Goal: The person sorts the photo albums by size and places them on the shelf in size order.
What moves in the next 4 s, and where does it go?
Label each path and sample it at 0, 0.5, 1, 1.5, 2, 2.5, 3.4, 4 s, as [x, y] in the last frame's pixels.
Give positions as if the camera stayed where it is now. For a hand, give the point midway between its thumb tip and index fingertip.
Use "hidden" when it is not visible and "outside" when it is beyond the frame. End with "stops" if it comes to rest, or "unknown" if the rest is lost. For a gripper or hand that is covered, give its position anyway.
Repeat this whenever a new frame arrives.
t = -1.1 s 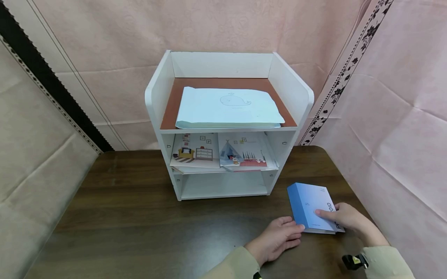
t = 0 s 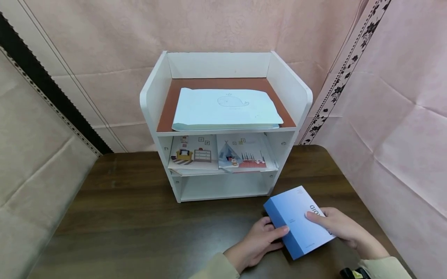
blue Polaroid photo album: [300, 222] [263, 223] [239, 217] [227, 209] [215, 201] [209, 195] [205, 191] hidden
left hand: [282, 223] [252, 226] [225, 215] [211, 207] [199, 201] [194, 204] [187, 204] unknown
right hand: [304, 216] [269, 218] [250, 223] [240, 218] [229, 208] [222, 202] [215, 207] unknown

